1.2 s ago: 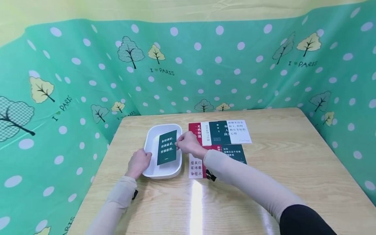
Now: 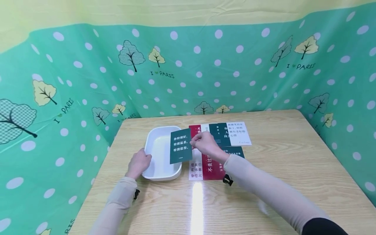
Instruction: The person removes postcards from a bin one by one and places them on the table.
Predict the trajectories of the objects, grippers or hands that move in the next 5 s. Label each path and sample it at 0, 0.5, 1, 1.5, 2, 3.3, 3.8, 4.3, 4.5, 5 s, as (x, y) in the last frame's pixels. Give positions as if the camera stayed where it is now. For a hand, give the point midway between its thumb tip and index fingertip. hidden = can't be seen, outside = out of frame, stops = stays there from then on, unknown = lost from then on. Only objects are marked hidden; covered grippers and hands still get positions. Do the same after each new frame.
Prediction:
dark green postcard with white text: (181, 146) (188, 146) (195, 148) (203, 150) (213, 154) (238, 159) (245, 160) stops
right hand: (188, 143) (196, 144) (204, 146) (212, 149) (222, 153) (249, 159) (256, 161) stops

